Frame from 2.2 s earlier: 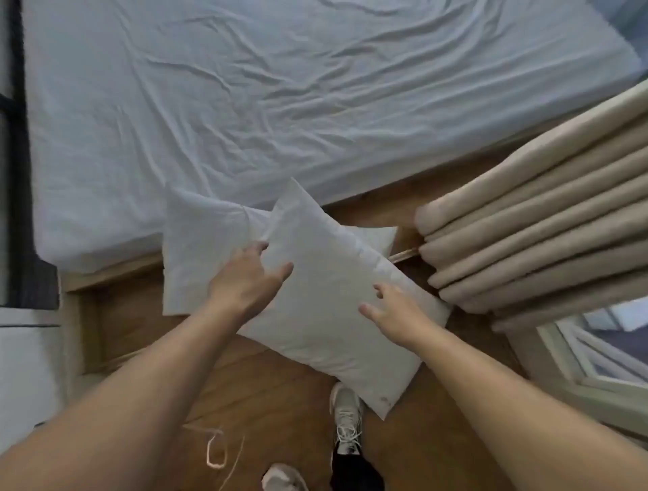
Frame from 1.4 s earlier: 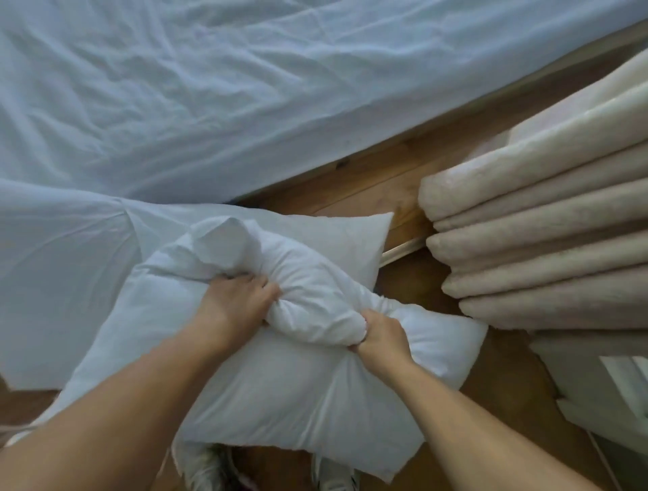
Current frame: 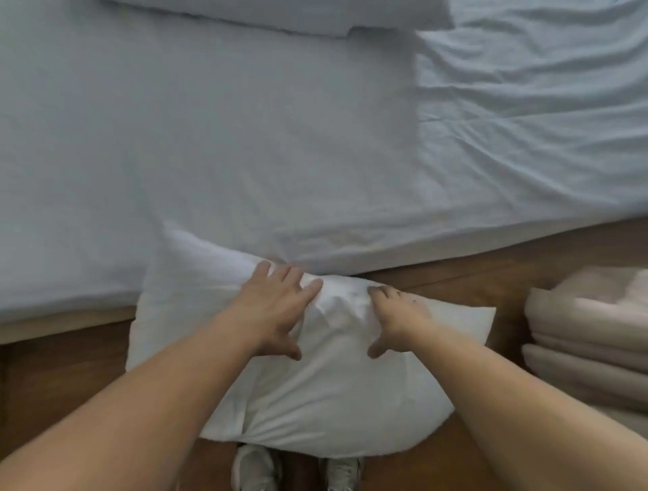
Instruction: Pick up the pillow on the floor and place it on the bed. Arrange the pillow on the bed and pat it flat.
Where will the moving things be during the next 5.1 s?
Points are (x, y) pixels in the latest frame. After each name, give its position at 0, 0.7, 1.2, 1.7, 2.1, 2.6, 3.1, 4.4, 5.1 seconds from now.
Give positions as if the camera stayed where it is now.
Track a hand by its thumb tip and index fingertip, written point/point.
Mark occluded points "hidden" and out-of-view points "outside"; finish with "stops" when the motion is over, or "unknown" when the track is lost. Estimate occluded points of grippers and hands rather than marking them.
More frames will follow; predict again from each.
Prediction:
white pillow with gold lettering: (294, 13) (294, 13) (294, 13) (294, 13) (294, 13) outside outside outside outside
white pillow with gold lettering: (309, 354) (310, 281) (224, 20) (252, 73) (243, 44) (239, 45) (249, 28) outside outside
left hand: (301, 352)/(316, 277) (170, 242)/(176, 178) outside (200, 11)/outside outside outside outside outside outside
right hand: (365, 353)/(372, 287) (426, 258)/(404, 218) outside (247, 20)/outside outside outside outside outside outside

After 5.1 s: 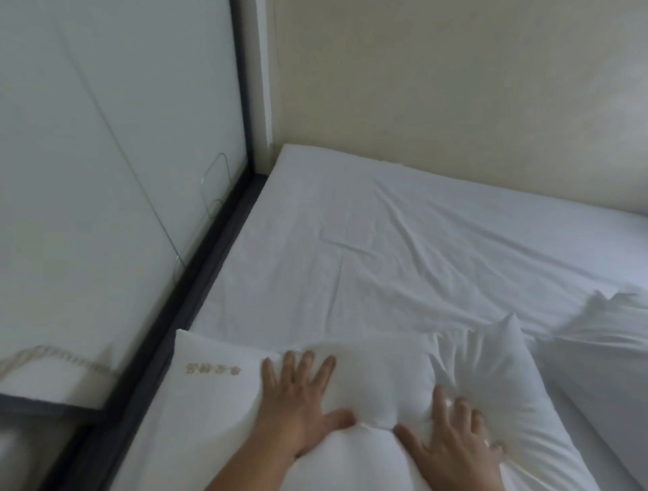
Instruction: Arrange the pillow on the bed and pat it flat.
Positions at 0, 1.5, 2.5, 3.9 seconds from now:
white pillow with gold lettering: (364, 415) (365, 262) (343, 254) (344, 221)
left hand: (351, 408)/(327, 348) (320, 257)/(330, 245) (330, 257)/(300, 237) (319, 202)/(283, 195)
right hand: (392, 422)/(436, 381) (411, 239)/(437, 256) (358, 256)/(382, 249) (388, 206)/(418, 218)

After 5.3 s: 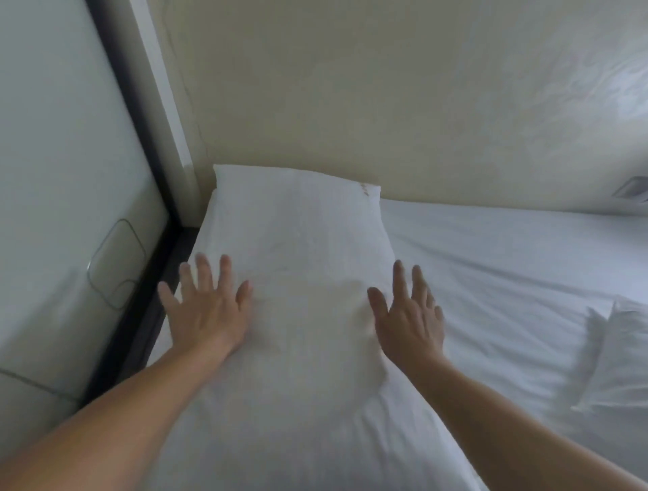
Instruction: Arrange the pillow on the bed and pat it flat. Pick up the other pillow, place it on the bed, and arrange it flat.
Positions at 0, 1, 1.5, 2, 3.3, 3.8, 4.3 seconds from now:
white pillow with gold lettering: (622, 362) (622, 362) (622, 362) (622, 362) (622, 362) (622, 362) outside
left hand: (247, 283)/(226, 255) (308, 257)/(295, 229) (284, 274)/(271, 247) (266, 315)/(247, 289) outside/(603, 453) outside outside
right hand: (374, 290)/(400, 264) (337, 202)/(352, 176) (277, 208)/(284, 181) (337, 297)/(349, 274) outside outside outside

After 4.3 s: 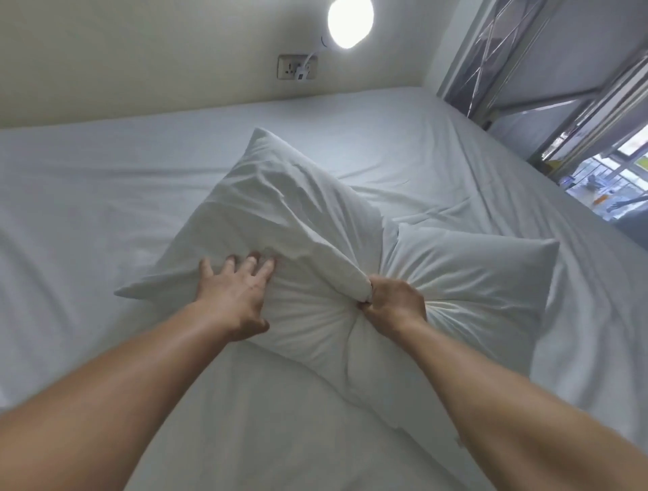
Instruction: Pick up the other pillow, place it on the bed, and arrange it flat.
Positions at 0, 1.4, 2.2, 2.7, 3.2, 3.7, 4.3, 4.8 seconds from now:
white pillow with gold lettering: (359, 294) outside hidden hidden hidden hidden hidden hidden
left hand: (272, 317)/(273, 245) outside unknown
right hand: (362, 294)/(364, 284) outside unknown

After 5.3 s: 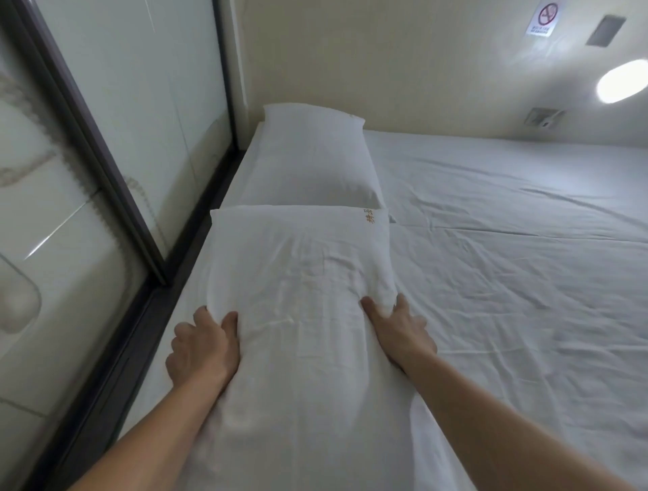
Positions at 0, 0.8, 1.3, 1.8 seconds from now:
white pillow with gold lettering: (304, 339) (302, 323) (283, 362) (283, 362)
left hand: (230, 314)/(198, 314) (278, 321)/(222, 299) (287, 336)/(266, 301) (199, 442)/(142, 436)
right hand: (368, 294)/(401, 293) (369, 339)/(401, 355) (348, 326)/(364, 298) (392, 344)/(419, 322)

